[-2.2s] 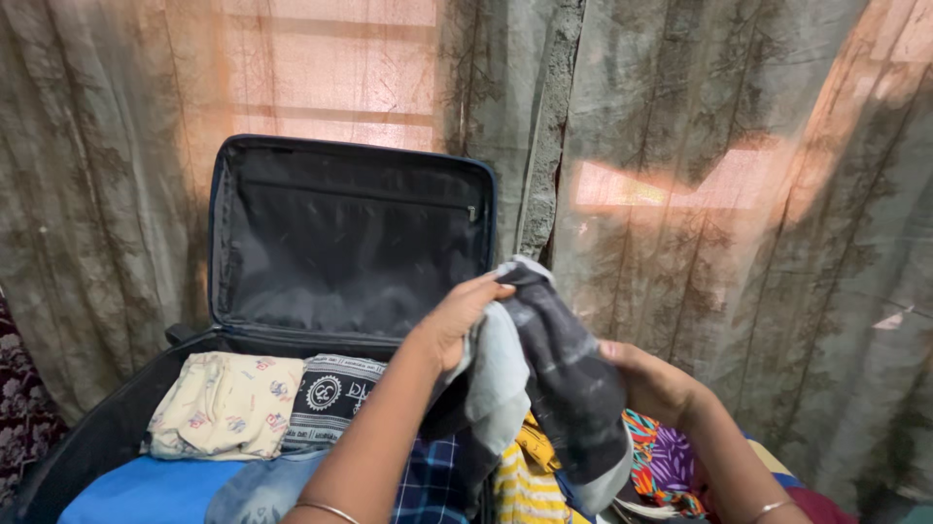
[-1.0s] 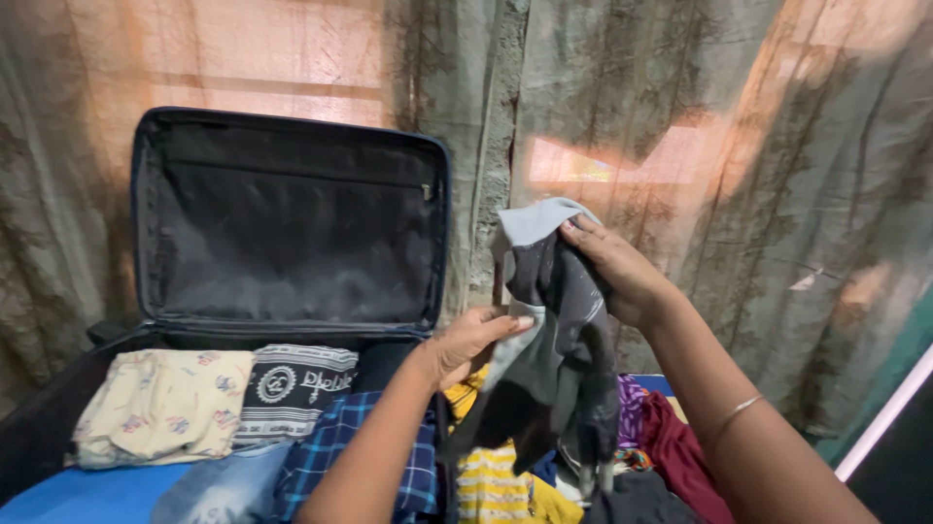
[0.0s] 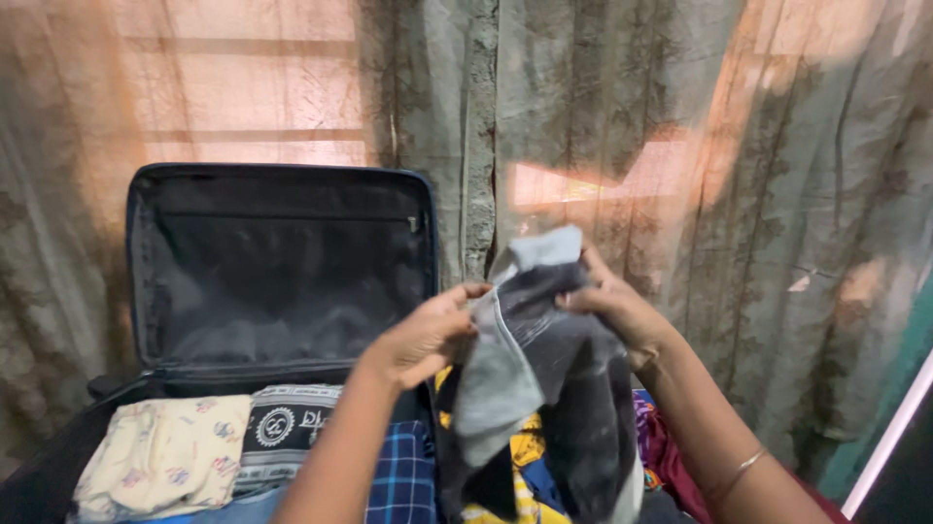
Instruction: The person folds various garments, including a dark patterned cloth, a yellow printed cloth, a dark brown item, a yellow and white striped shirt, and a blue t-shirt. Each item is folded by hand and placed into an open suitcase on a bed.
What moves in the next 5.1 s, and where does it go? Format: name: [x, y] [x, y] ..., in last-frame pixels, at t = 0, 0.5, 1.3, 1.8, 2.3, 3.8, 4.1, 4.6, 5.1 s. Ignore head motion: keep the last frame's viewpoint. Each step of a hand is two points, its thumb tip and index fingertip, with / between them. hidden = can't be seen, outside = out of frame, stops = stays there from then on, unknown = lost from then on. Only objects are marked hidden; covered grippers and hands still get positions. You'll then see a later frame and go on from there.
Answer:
dark grey patterned garment with light grey trim: [542, 371] [539, 359] [508, 397] [539, 380] [500, 360] [502, 322] [492, 343] [489, 343] [479, 333]
left hand: [483, 318]/[494, 293] [488, 278]/[541, 286] [489, 313]/[508, 313] [507, 300]/[501, 278] [474, 279]/[460, 284] [492, 314]/[466, 279] [467, 313]/[468, 311] [482, 356]/[486, 337] [449, 316]/[464, 329]
right hand: [564, 300]/[559, 228] [539, 250]/[542, 209] [536, 338]/[527, 315] [538, 288]/[553, 253] [545, 381]/[537, 358] [534, 315]/[543, 272] [515, 324]/[517, 300] [501, 342]/[489, 303] [454, 350]/[452, 328]

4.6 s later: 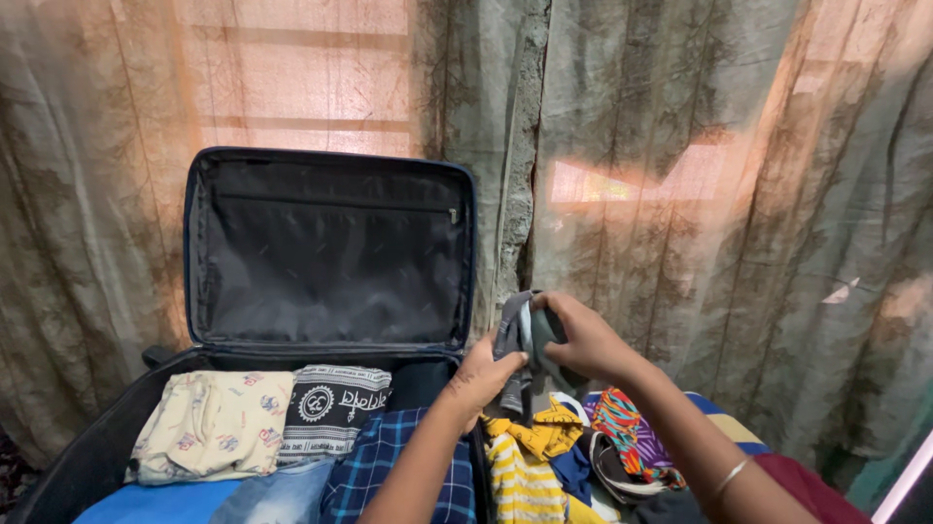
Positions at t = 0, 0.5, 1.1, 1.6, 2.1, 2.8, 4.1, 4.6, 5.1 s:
dark grey patterned garment with light grey trim: [531, 344] [520, 333] [526, 344] [491, 348] [418, 366] [376, 355] [276, 502] [281, 515] [277, 508]
left hand: [523, 356]/[527, 338] [494, 315]/[506, 329] [486, 322]/[508, 323] [472, 333]/[461, 352] [409, 343]/[401, 365] [380, 347]/[384, 339] [291, 458]/[271, 415] [293, 460]/[279, 435] [303, 513]/[296, 463]
right hand: [543, 343]/[533, 304] [498, 348]/[494, 327] [558, 305]/[526, 327] [531, 323]/[519, 345] [478, 341]/[482, 357] [430, 327]/[429, 327] [289, 472]/[315, 440] [304, 467]/[320, 452] [304, 516]/[315, 464]

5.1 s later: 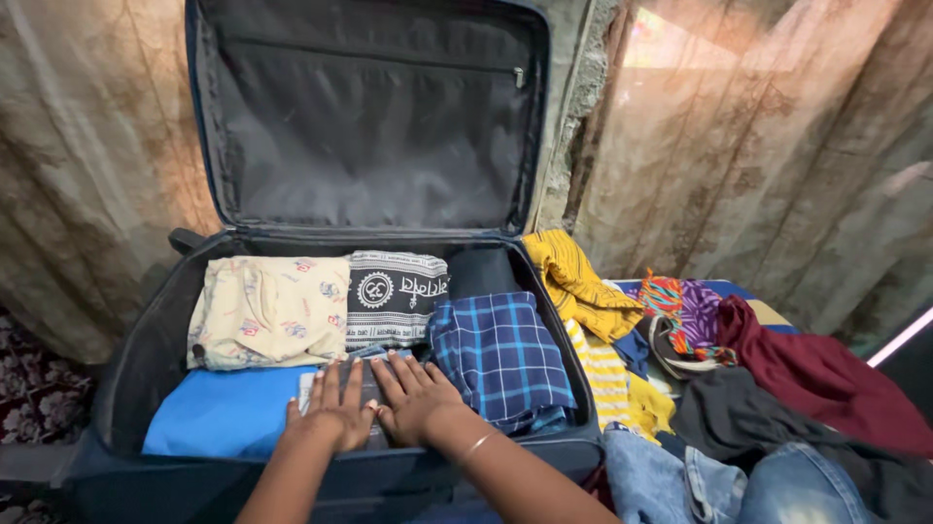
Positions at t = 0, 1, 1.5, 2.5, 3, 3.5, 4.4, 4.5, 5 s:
dark grey patterned garment with light grey trim: [364, 405] [386, 384] stops
yellow cloth with black Om print: [580, 287] [580, 287] [567, 285] [692, 247] [724, 230] [761, 242] [733, 304] [694, 310] [671, 318]
left hand: [372, 406]/[355, 361] [574, 267]/[568, 270] [573, 323]/[562, 299] [683, 127]/[672, 128] [732, 33]/[713, 45] [646, 207]/[588, 162] [710, 192]/[694, 196] [691, 203]/[661, 214] [668, 207]/[639, 223]
right hand: [379, 410]/[379, 361] [646, 269]/[634, 275] [619, 309]/[620, 304] [789, 217]/[798, 205] [705, 240]/[739, 183] [877, 111]/[874, 91] [787, 178]/[752, 209] [755, 231]/[752, 257] [721, 247]/[737, 244]

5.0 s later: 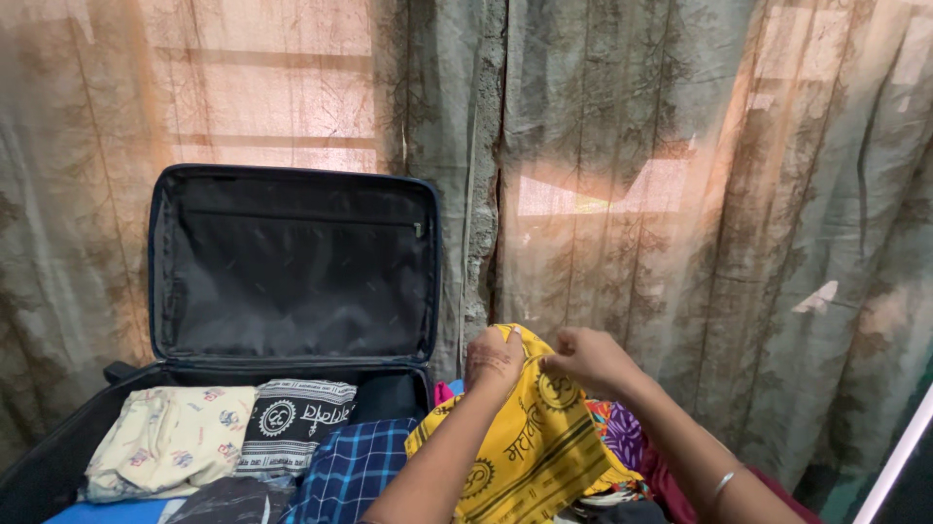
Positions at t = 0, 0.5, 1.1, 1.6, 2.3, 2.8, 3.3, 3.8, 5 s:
yellow cloth with black Om print: [528, 434] [590, 348] [607, 359] [615, 373] [531, 419] [534, 392] [573, 317] [507, 337] [518, 419]
left hand: [517, 328]/[502, 342] [506, 360]/[490, 302] [495, 312]/[508, 315] [527, 344]/[539, 327] [463, 337]/[465, 296] [350, 333]/[337, 291] [414, 244]/[448, 252] [395, 217]/[456, 204] [419, 296]/[377, 263]
right hand: [543, 363]/[564, 359] [620, 231]/[611, 234] [703, 214]/[680, 215] [674, 213]/[661, 221] [530, 295]/[522, 299] [576, 321]/[583, 300] [673, 220]/[637, 226] [550, 387]/[543, 387] [660, 339]/[648, 320]

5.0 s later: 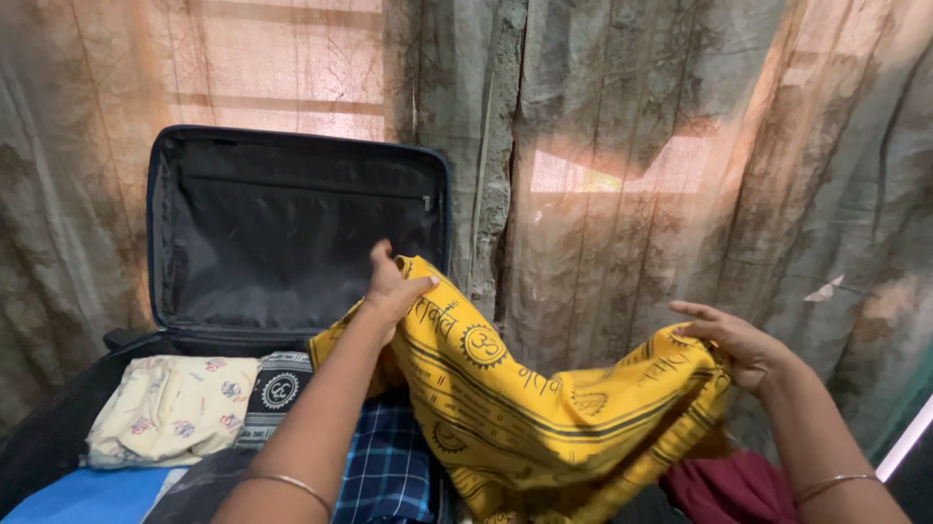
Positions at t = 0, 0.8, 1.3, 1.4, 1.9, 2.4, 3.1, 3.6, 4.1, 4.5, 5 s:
yellow cloth with black Om print: [532, 408] [582, 379] [589, 408] [592, 413] [603, 402] [569, 393] [568, 336] [580, 370] [570, 396] [565, 390] [590, 384]
left hand: [433, 277]/[391, 241] [411, 239]/[410, 231] [441, 268]/[428, 278] [468, 268]/[459, 277] [593, 269]/[575, 282] [557, 322]/[523, 277] [494, 236]/[486, 235] [471, 228]/[472, 235] [509, 229]/[528, 244] [518, 250]/[533, 268] [540, 258]/[539, 258]
right hand: [684, 332]/[672, 311] [802, 308]/[823, 300] [768, 318]/[794, 326] [739, 307]/[763, 318] [597, 270]/[593, 280] [621, 254]/[605, 251] [674, 259]/[657, 255] [641, 262]/[613, 256] [573, 272]/[546, 258] [556, 286]/[575, 264] [627, 286]/[611, 276]

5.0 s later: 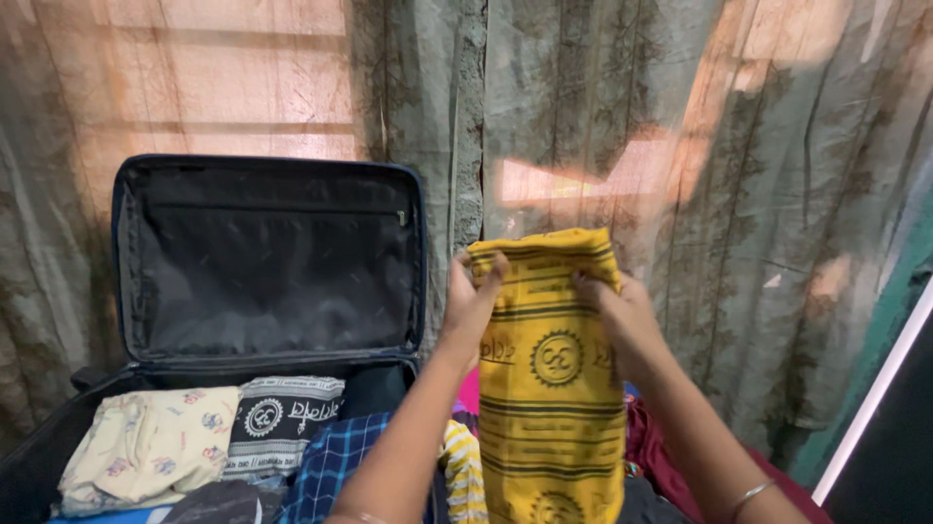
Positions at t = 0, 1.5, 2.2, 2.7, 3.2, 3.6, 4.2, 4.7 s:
yellow cloth with black Om print: [551, 376] [519, 330] [501, 326] [483, 330] [509, 354] [548, 343] [543, 326] [476, 369]
left hand: [498, 260]/[498, 261] [481, 315]/[461, 290] [456, 314]/[415, 272] [434, 301]/[458, 292] [447, 303]/[477, 301] [533, 350]/[532, 336] [537, 345]/[515, 322] [444, 357]/[446, 358]
right hand: [578, 281]/[564, 274] [557, 311]/[563, 280] [528, 302]/[535, 249] [468, 392]/[437, 368] [541, 313]/[515, 323] [584, 293]/[568, 305] [571, 341]/[561, 322] [516, 344]/[509, 337]

